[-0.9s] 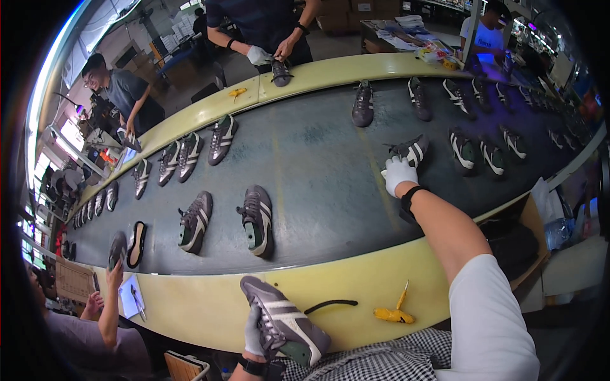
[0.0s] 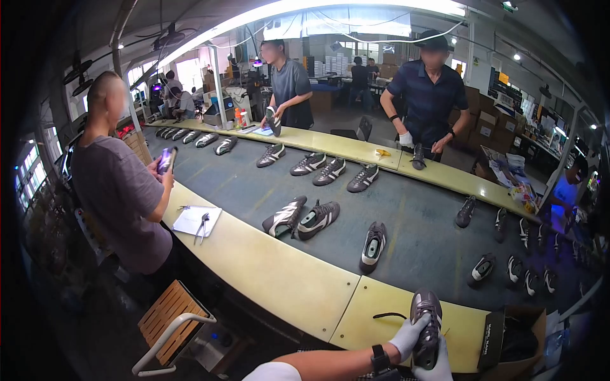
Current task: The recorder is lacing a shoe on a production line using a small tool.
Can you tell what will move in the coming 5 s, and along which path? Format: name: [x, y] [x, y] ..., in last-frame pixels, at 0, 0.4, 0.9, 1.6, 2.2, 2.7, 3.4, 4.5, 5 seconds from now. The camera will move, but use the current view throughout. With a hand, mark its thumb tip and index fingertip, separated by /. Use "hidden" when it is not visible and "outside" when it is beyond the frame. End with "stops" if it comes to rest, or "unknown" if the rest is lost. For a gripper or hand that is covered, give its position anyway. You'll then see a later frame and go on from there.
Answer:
grey sneaker with white stripes: [426, 327] [413, 353] [395, 341] [387, 333] [412, 320] [412, 320] [410, 321] [412, 317] [411, 323]
short black lace strip: [389, 314] hidden hidden [398, 318] [407, 305] stops
yellow T-handle awl: [431, 344] [431, 344] [431, 344] [436, 341] [439, 336] [446, 341] stops
left hand: [429, 314]/[433, 321] [392, 327]/[393, 319] [393, 313]/[392, 311] [391, 329]/[392, 324] [398, 337]/[398, 334] [400, 320]/[397, 323] [409, 330]/[414, 314] [402, 319]/[397, 326] [404, 333]/[396, 342]
right hand: [412, 365]/[433, 334] outside/[419, 369] [393, 361]/[396, 348] [405, 359]/[418, 341] [440, 347]/[440, 334] [430, 336]/[427, 329] [408, 333]/[406, 332] [410, 334]/[408, 332] [416, 327]/[412, 324]

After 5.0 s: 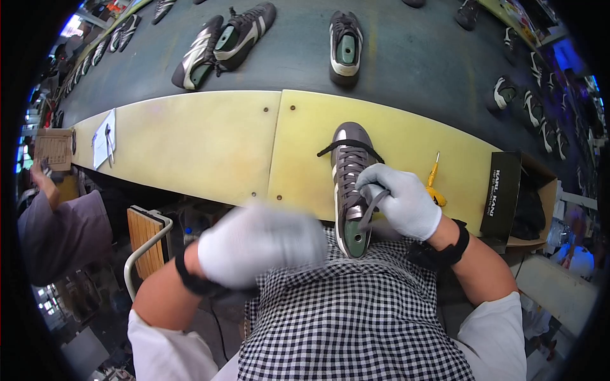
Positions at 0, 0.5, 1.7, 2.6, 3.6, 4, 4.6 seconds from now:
grey sneaker with white stripes: [353, 189] [353, 194] [341, 162] [343, 189] [347, 186] [347, 182] [349, 181]
left hand: [319, 251]/[312, 259] [352, 211]/[355, 185] [371, 200]/[362, 230] [365, 184]/[359, 177] [321, 208]/[322, 203] [309, 208]/[312, 206] [346, 198]/[336, 195]
right hand: [367, 189]/[361, 183] [376, 151]/[361, 171] [370, 189]/[358, 193] [382, 174]/[370, 181] [370, 205]/[363, 197] [370, 205]/[364, 208] [354, 197]/[343, 189]

